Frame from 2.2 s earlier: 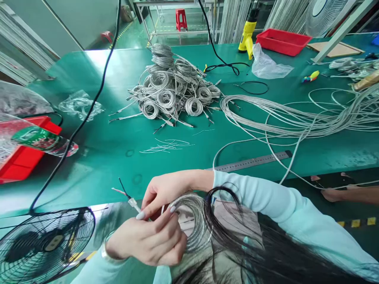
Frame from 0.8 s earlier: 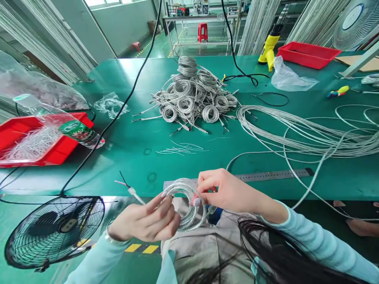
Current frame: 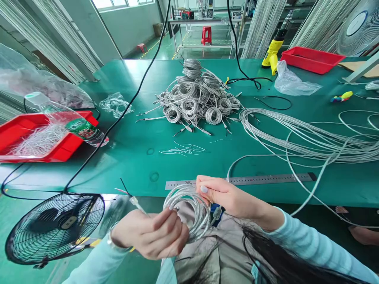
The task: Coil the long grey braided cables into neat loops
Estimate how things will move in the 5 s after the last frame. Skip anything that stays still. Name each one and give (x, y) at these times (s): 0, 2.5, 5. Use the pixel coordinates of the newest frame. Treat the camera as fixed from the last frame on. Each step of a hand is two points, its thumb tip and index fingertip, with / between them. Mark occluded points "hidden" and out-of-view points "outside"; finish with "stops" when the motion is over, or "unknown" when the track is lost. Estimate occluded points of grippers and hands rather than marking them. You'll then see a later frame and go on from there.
coiled grey braided cable: (187, 213) (169, 211) (182, 226)
right hand: (196, 185)/(209, 205) (209, 209)/(199, 197) (212, 224)/(193, 212)

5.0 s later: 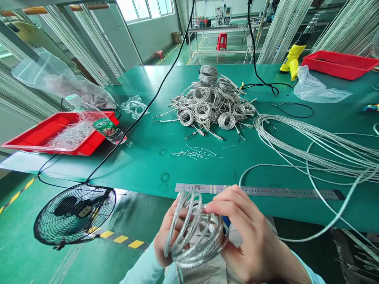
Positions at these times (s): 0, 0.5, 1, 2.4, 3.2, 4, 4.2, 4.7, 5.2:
coiled grey braided cable: (195, 230) (197, 236) (188, 192) (208, 171) (194, 177) (192, 181) (190, 181) (171, 176) (191, 172)
right hand: (225, 233)/(208, 217) (227, 234)/(218, 234) (207, 207)/(204, 168) (207, 169)/(214, 167) (207, 179)/(202, 170) (227, 180)/(226, 181) (232, 178)/(230, 180) (224, 181)/(222, 184) (199, 183)/(194, 182)

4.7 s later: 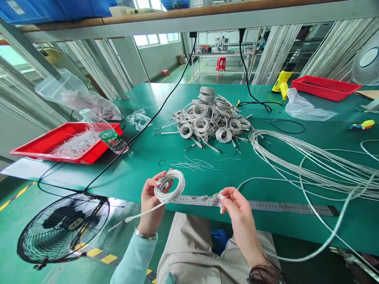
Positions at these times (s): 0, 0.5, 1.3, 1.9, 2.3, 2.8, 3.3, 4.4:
coiled grey braided cable: (170, 186) (188, 183) (181, 221) (187, 219) (194, 221) (193, 220) (178, 217) (191, 219)
left hand: (171, 188)/(159, 187) (184, 198)/(179, 176) (189, 206)/(194, 214) (194, 208)/(198, 210) (200, 211)/(202, 213) (194, 209)/(200, 202) unknown
right hand: (219, 193)/(218, 196) (195, 194)/(191, 194) (207, 221)/(204, 221) (201, 225)/(204, 209) (189, 251)/(189, 231) (190, 247)/(195, 235) (184, 241)/(180, 225) (191, 241)/(210, 231)

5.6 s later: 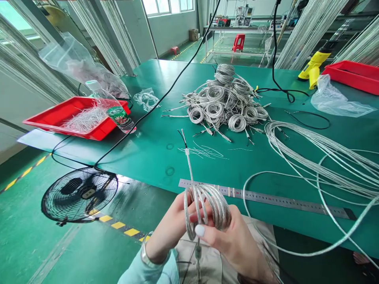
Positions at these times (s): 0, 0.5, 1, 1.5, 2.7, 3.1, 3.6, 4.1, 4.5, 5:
coiled grey braided cable: (206, 209) (207, 205) (207, 188) (205, 186) (192, 188) (192, 190) (192, 186) (193, 190) (195, 186) (195, 186)
left hand: (213, 204)/(204, 206) (213, 201)/(205, 205) (206, 191)/(205, 185) (205, 193)/(215, 193) (199, 205)/(204, 215) (198, 212)/(204, 218) (195, 207)/(204, 215) (194, 214)/(206, 221) (195, 209)/(206, 218) (197, 214)/(208, 219)
right hand: (193, 230)/(192, 223) (187, 243)/(195, 223) (225, 188)/(219, 178) (216, 188)/(211, 183) (218, 198)/(213, 224) (213, 206)/(212, 212) (215, 201)/(211, 222) (218, 207)/(215, 210) (219, 203)/(214, 222) (219, 207)/(216, 214)

